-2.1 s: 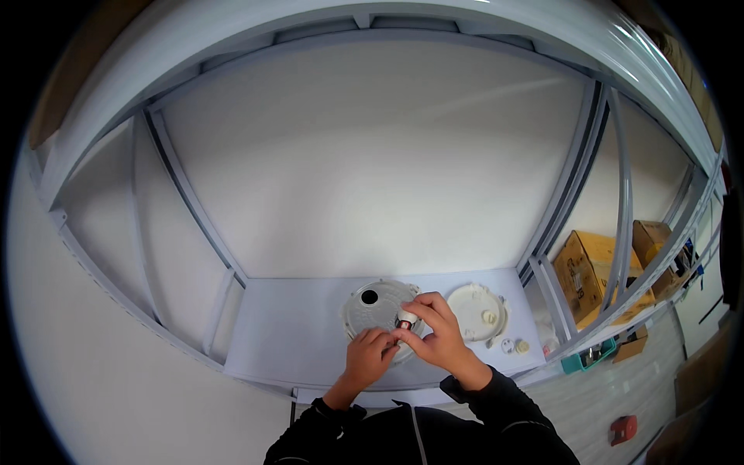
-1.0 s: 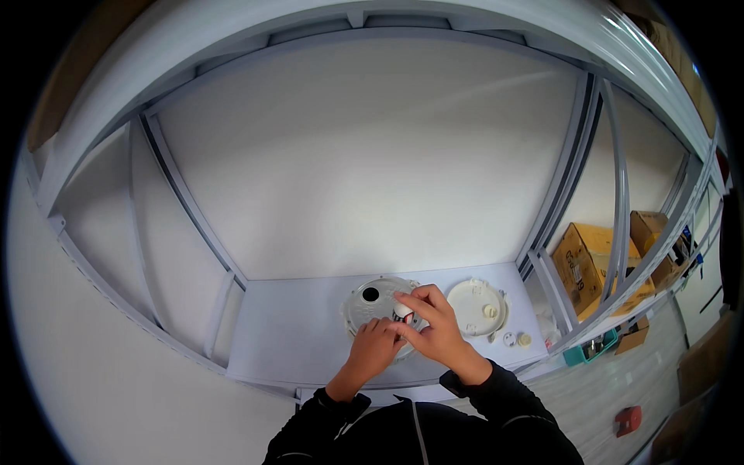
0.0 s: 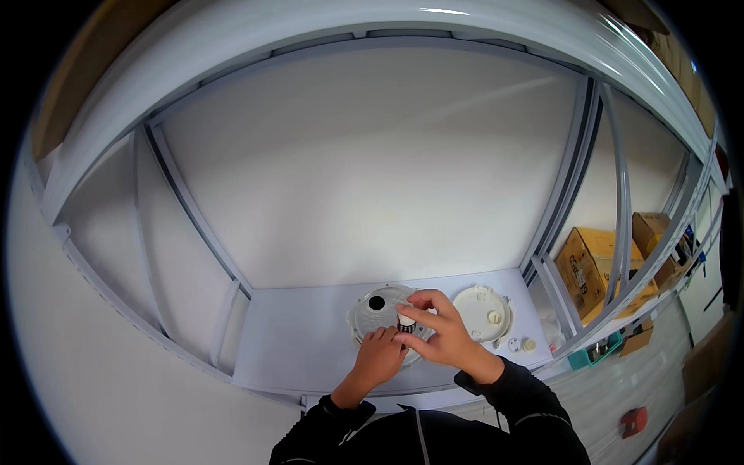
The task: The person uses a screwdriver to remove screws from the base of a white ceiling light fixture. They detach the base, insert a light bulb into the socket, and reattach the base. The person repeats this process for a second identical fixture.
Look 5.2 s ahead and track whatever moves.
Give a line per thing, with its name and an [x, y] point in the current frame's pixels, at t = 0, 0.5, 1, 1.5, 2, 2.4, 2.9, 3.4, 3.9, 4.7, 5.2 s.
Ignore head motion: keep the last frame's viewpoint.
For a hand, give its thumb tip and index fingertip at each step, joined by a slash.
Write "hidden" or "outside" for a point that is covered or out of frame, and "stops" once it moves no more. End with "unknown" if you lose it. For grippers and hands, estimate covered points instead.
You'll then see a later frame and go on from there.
red and black screwdriver with white cap: [406, 325] [406, 326] [403, 321] [417, 322] [407, 313] [404, 315] [410, 315] stops
right hand: [406, 332]/[401, 305] [403, 332]/[400, 304] [407, 330]/[400, 301] [421, 333]/[416, 304] [406, 322]/[396, 291] [400, 321]/[393, 290] [408, 323]/[401, 288] [412, 322]/[406, 284] [411, 324]/[408, 285] [407, 328]/[403, 294] [405, 328]/[407, 289]

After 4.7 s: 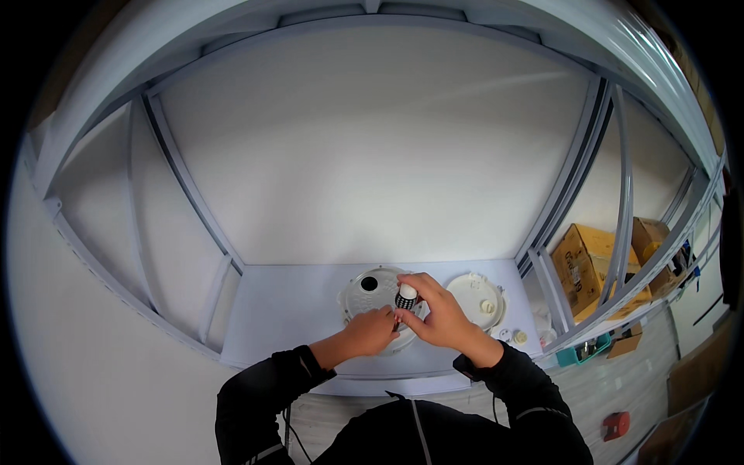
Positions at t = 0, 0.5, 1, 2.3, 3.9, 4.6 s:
red and black screwdriver with white cap: [405, 301] [407, 300] [410, 299] [422, 287] [415, 309] [405, 320]
left hand: [397, 337]/[391, 323] [400, 331]/[396, 323] [397, 333]/[393, 321] [371, 339]/[363, 328] [395, 344]/[391, 338] [394, 341]/[391, 335]
right hand: [400, 312]/[398, 276] [397, 311]/[402, 271] [405, 306]/[409, 266] [421, 298]/[430, 259] [414, 319]/[419, 282] [401, 331]/[402, 295]

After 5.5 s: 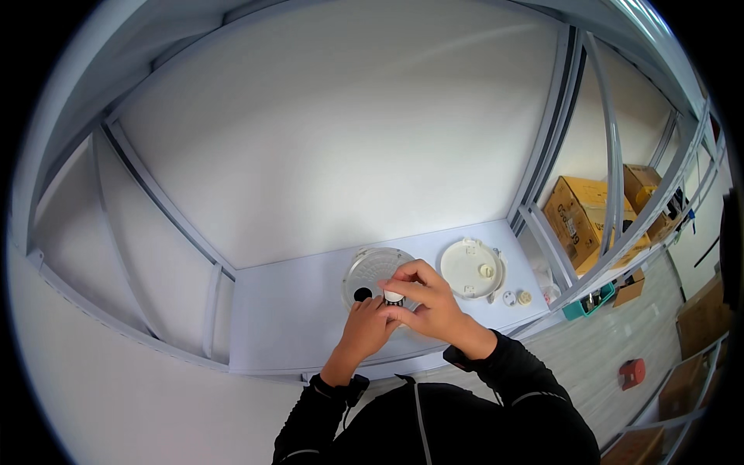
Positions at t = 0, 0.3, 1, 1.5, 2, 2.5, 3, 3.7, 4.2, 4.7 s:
right hand: [386, 307]/[382, 278] [391, 302]/[386, 273] [388, 300]/[378, 270] [390, 296]/[382, 268] [386, 297]/[374, 268] [382, 299]/[375, 267] [382, 302]/[374, 269] [383, 301]/[374, 263] [386, 300]/[374, 266] [391, 297]/[380, 265]

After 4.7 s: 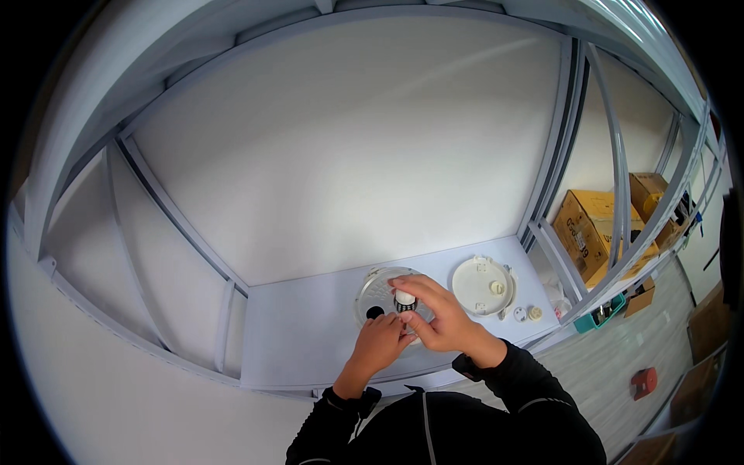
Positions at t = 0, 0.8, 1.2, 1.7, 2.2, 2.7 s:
red and black screwdriver with white cap: [405, 305] [419, 291] [428, 285] [433, 287] [437, 294] [434, 300]
left hand: [412, 337]/[402, 329] [407, 337]/[402, 336] [396, 339]/[393, 331] [402, 342]/[389, 338] [418, 339]/[415, 334] [402, 344]/[405, 339]
right hand: [404, 314]/[393, 282] [417, 299]/[415, 266] [426, 294]/[429, 260] [430, 295]/[437, 260] [433, 302]/[439, 269] [430, 309]/[434, 276]

